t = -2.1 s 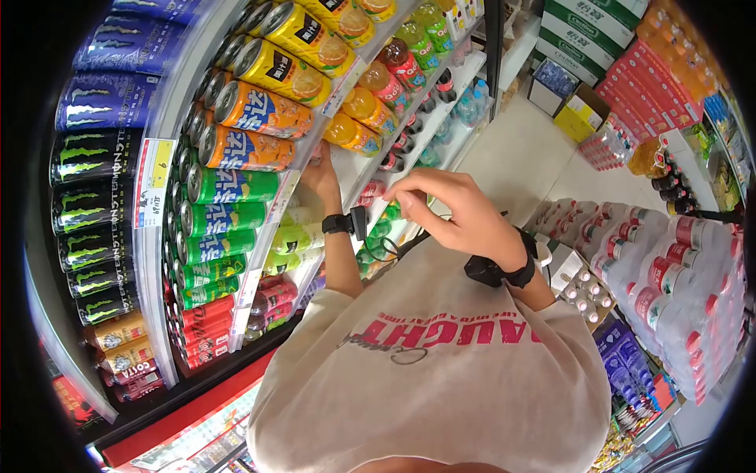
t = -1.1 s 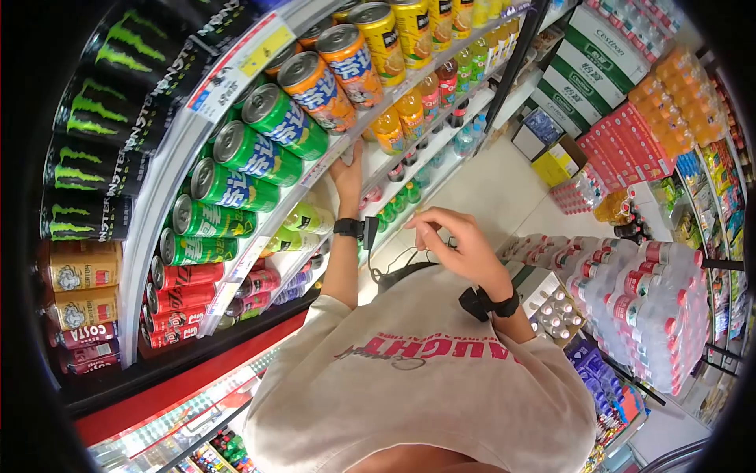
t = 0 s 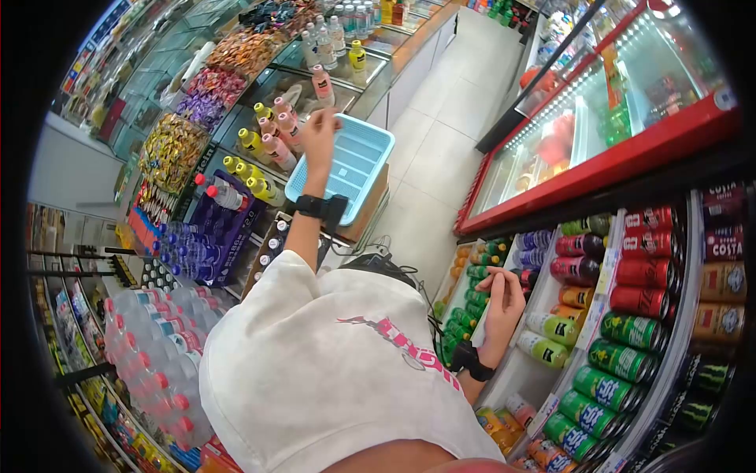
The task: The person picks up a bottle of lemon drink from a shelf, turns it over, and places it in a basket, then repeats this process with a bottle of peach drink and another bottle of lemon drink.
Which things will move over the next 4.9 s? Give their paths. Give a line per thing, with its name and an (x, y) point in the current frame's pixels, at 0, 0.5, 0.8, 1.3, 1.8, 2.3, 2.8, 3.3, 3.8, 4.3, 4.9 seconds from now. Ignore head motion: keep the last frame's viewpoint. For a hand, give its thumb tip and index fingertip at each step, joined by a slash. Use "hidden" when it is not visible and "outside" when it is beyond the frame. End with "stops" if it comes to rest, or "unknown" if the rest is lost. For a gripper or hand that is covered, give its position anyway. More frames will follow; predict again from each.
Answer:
pink peach drink bottle: (279, 151) (275, 146) (277, 149) (290, 117) (509, 240) (535, 355) (510, 401) (512, 396) (534, 392) (538, 383) (537, 390)
left hand: (331, 111)/(337, 113) (280, 136)/(267, 137) (277, 139)/(271, 139) (291, 103)/(275, 102) (500, 203)/(498, 184) (502, 355)/(534, 346) (495, 397)/(521, 403) (502, 395)/(523, 401) (523, 396)/(551, 388) (529, 395)/(546, 394) (551, 398)/(552, 395)
right hand: (499, 275)/(490, 269) (489, 233)/(479, 227) (491, 228)/(482, 222) (486, 236)/(478, 231) (459, 272)/(502, 248) (496, 351)/(525, 359) (478, 406)/(485, 415) (476, 413)/(481, 414) (469, 414)/(476, 416) (465, 414)/(472, 415) (459, 419)/(466, 420)

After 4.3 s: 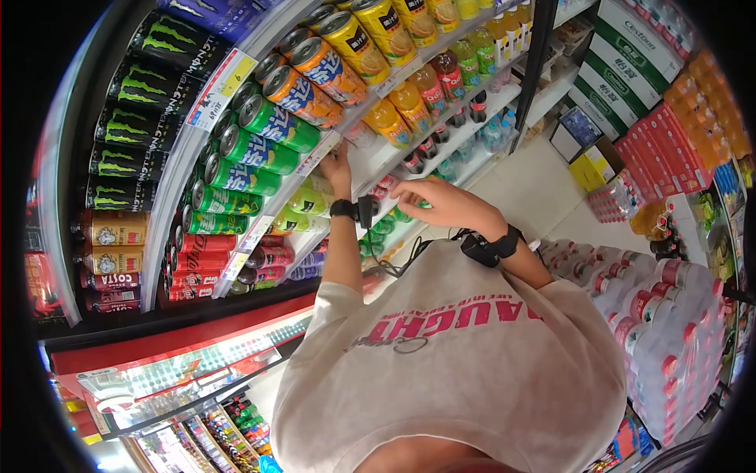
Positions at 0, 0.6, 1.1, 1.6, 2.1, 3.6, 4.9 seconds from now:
pink peach drink bottle: (332, 155) (335, 149) (343, 154) (339, 165) (340, 162) (321, 128) (325, 130)
left hand: (346, 143)/(327, 136) (319, 137)/(321, 132) (330, 145)/(322, 144) (352, 160)/(335, 154) (354, 158)/(335, 161) (350, 129)/(323, 132) (331, 132)/(324, 129)
right hand: (402, 208)/(396, 197) (411, 205)/(404, 194) (387, 176)/(383, 162) (348, 169)/(349, 136) (344, 165)/(345, 146) (388, 178)/(381, 173) (417, 175)/(408, 162)

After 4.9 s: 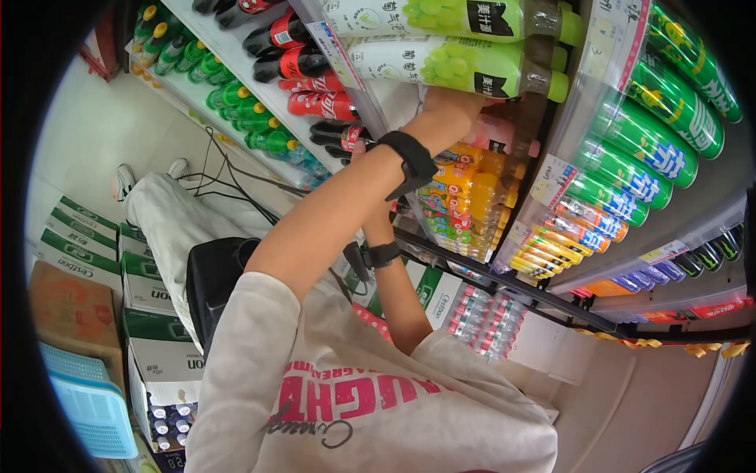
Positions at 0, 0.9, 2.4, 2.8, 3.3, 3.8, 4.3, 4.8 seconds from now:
pink peach drink bottle: (493, 104) (499, 105) (507, 112) (502, 112) (498, 108) hidden hidden hidden
left hand: (486, 109)/(487, 94) (477, 105)/(479, 99) (475, 93)/(477, 87) (470, 89)/(472, 83) (446, 96)/(454, 81) (433, 179)/(432, 167) unknown
right hand: (345, 168)/(361, 153) (371, 154)/(405, 146) (363, 156)/(398, 142) (362, 154)/(403, 138) (352, 159)/(402, 142) (377, 146)/(411, 127) (368, 139)/(342, 134) (270, 164)/(225, 156)

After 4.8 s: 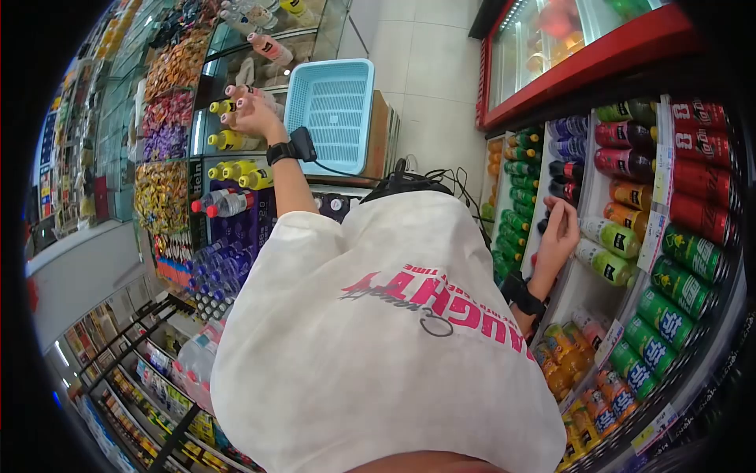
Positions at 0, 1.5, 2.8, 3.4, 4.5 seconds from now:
pink peach drink bottle: (250, 114) (349, 45) (573, 353) (581, 354) (583, 343)
left hand: (252, 98)/(247, 100) (311, 20)/(307, 16) (557, 329)/(581, 342) (568, 334)/(587, 335) (579, 328)/(594, 322)
right hand: (559, 206)/(552, 200) (542, 188)/(549, 179) (534, 355)/(545, 357) (536, 368)/(545, 366) (532, 374)/(538, 370)

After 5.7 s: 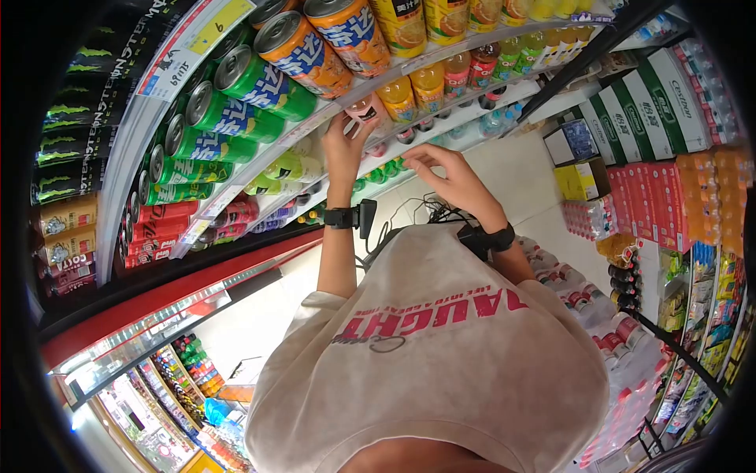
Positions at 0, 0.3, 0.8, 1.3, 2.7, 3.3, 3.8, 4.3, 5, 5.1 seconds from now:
pink peach drink bottle: (365, 112) (365, 113) (353, 126) stops
pink peach drink bottle: hidden hidden (350, 425) (350, 425) (360, 418) (269, 394) (277, 289) (338, 196) (329, 176) (326, 176)
left hand: (376, 121)/(356, 105) (381, 126)/(355, 109) (280, 241)/(283, 234) (339, 412)/(332, 415) (351, 419)/(353, 421) (265, 392)/(264, 400) (268, 288)/(262, 281) (340, 213)/(314, 196) (350, 212)/(336, 201) (349, 209)/(332, 198)
right hand: (415, 164)/(406, 158) (408, 162)/(400, 157) (355, 192)/(351, 194) (293, 313)/(294, 316) (289, 359)/(290, 358) (280, 341)/(269, 332) (309, 318)/(287, 283) (353, 228)/(339, 196) (327, 182)/(341, 166) (324, 187)/(340, 168)

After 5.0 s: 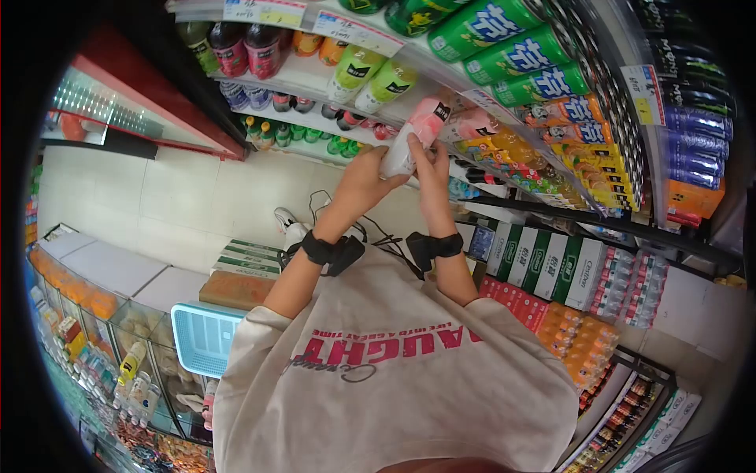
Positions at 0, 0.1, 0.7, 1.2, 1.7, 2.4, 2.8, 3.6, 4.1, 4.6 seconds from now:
pink peach drink bottle: (417, 134) (410, 130) (406, 115) (429, 86) (450, 58) (445, 61) (448, 61) (449, 80) stops
left hand: (408, 179)/(390, 154) (404, 174)/(385, 148) (391, 183)/(363, 146) (372, 192)/(346, 158) (363, 189)/(336, 156) (348, 178)/(323, 149) (341, 172)/(319, 146) (338, 172)/(330, 154) (401, 143)/(412, 138) (447, 93)/(453, 74)
right hand: (415, 137)/(418, 134) (409, 138)/(414, 133) (411, 113)/(415, 109) (417, 87)/(422, 82) (430, 61)/(450, 55) (424, 62)/(466, 54) (423, 60)/(465, 52) (425, 64)/(450, 57) (421, 168)/(424, 148) (467, 235)/(460, 217)

